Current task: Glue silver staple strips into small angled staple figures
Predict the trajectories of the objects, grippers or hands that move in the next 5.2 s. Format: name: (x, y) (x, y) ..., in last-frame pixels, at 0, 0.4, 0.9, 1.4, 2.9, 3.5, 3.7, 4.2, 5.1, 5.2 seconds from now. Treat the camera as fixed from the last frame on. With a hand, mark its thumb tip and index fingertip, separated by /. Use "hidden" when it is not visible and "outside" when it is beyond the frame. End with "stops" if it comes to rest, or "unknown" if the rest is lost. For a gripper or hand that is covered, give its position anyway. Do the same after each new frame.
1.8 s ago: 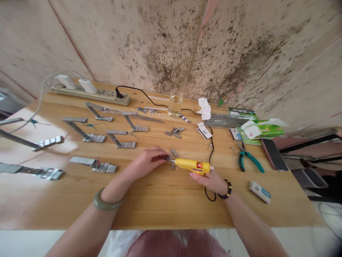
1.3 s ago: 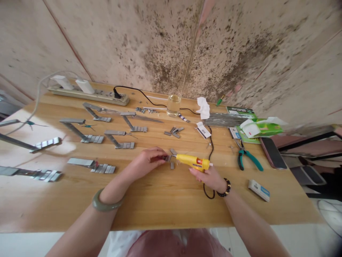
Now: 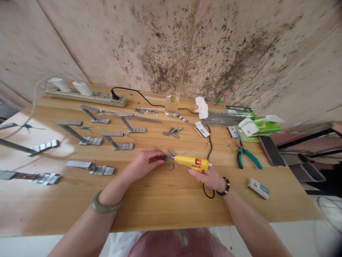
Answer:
yellow hot glue gun: (193, 163) (191, 166) (193, 162) (199, 152) (207, 151) stops
left hand: (164, 161)/(167, 157) (164, 160)/(167, 157) (164, 161)/(168, 158) (162, 158)/(165, 155) (160, 164)/(162, 163) stops
right hand: (189, 171)/(190, 174) (188, 174)/(188, 176) (189, 170)/(189, 172) (195, 158)/(196, 158) (172, 169)/(171, 166) (170, 166)/(170, 164) stops

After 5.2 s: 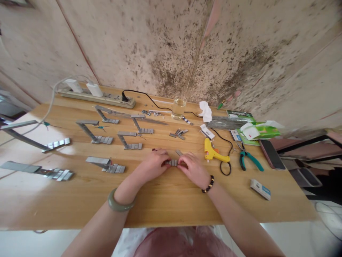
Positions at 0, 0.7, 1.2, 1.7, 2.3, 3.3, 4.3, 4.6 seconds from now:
small glued staple assembly: (173, 163) (173, 163) (173, 162) (173, 162) (173, 162) (173, 162) (167, 154) (167, 153)
left hand: (169, 163)/(170, 164) (169, 163)/(170, 163) (169, 163)/(171, 162) (170, 164)/(172, 162) (170, 164)/(172, 161) (169, 163)/(171, 162) (166, 155)/(166, 154) (166, 155)/(166, 153)
right hand: (178, 165)/(179, 166) (180, 164)/(179, 164) (194, 154)/(188, 153) (186, 160)/(183, 161) (181, 165)/(179, 167) (180, 167)/(177, 169) (181, 163)/(177, 160) (183, 160)/(179, 160)

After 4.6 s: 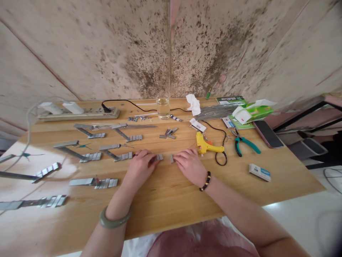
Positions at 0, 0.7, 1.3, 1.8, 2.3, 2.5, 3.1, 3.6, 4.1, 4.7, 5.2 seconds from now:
small glued staple assembly: (159, 157) (161, 160) (164, 162) stops
left hand: (157, 159)/(158, 157) (159, 162)/(160, 159) (161, 164)/(162, 162) stops
right hand: (176, 161)/(172, 162) (172, 166)/(171, 166) stops

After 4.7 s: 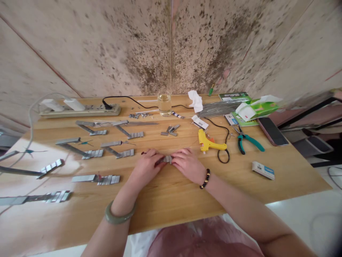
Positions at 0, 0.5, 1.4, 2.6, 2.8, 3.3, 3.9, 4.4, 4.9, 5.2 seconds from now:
left hand: (164, 162)/(165, 160) (164, 161)/(165, 159) (164, 161)/(165, 160) (163, 161)/(166, 157) (163, 161)/(166, 158) (164, 161)/(167, 158) (164, 161)/(166, 159) (164, 161)/(167, 158) (164, 161)/(166, 158) (159, 155)/(164, 153)

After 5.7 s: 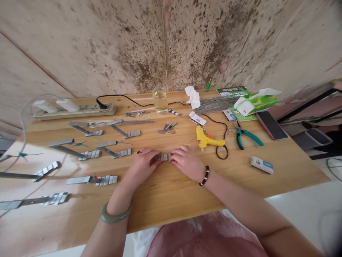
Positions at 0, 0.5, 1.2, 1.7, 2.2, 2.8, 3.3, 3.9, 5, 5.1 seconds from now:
small glued staple assembly: (164, 157) (158, 150) (151, 150) (152, 149) (162, 153) (165, 157) (163, 157) (165, 158) (168, 158) (168, 158)
left hand: (160, 159)/(162, 155) (155, 153)/(157, 149) (149, 148)/(153, 147) (151, 149)/(152, 144) (160, 157)/(161, 145) (161, 160)/(164, 149) (164, 159)/(163, 145) (164, 160)/(165, 147) (165, 161)/(169, 159) (165, 161)/(169, 158)
right hand: (171, 162)/(170, 162) (171, 161)/(171, 162) (171, 161)/(170, 162) (171, 161)/(170, 162) (173, 159)/(172, 160) (172, 160)/(171, 161) (170, 161)/(167, 149) (171, 160)/(167, 152) (170, 160)/(168, 158) (170, 160)/(168, 159)

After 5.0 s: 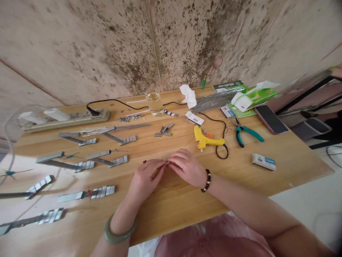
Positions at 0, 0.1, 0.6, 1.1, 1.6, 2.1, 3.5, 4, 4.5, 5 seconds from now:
left hand: (163, 167)/(167, 164) (163, 167)/(167, 164) (164, 167)/(167, 164) (164, 166)/(167, 164) (164, 167)/(168, 164) (164, 167)/(167, 164) (165, 166)/(166, 164) (166, 166)/(167, 163) (162, 162)/(163, 158) (155, 159)/(156, 152)
right hand: (168, 166)/(166, 164) (168, 165)/(167, 164) (169, 165)/(168, 165) (170, 165)/(168, 165) (170, 165)/(168, 165) (169, 165)/(168, 163) (171, 163)/(170, 166) (172, 163)/(172, 167) (176, 154)/(175, 156) (176, 156)/(178, 159)

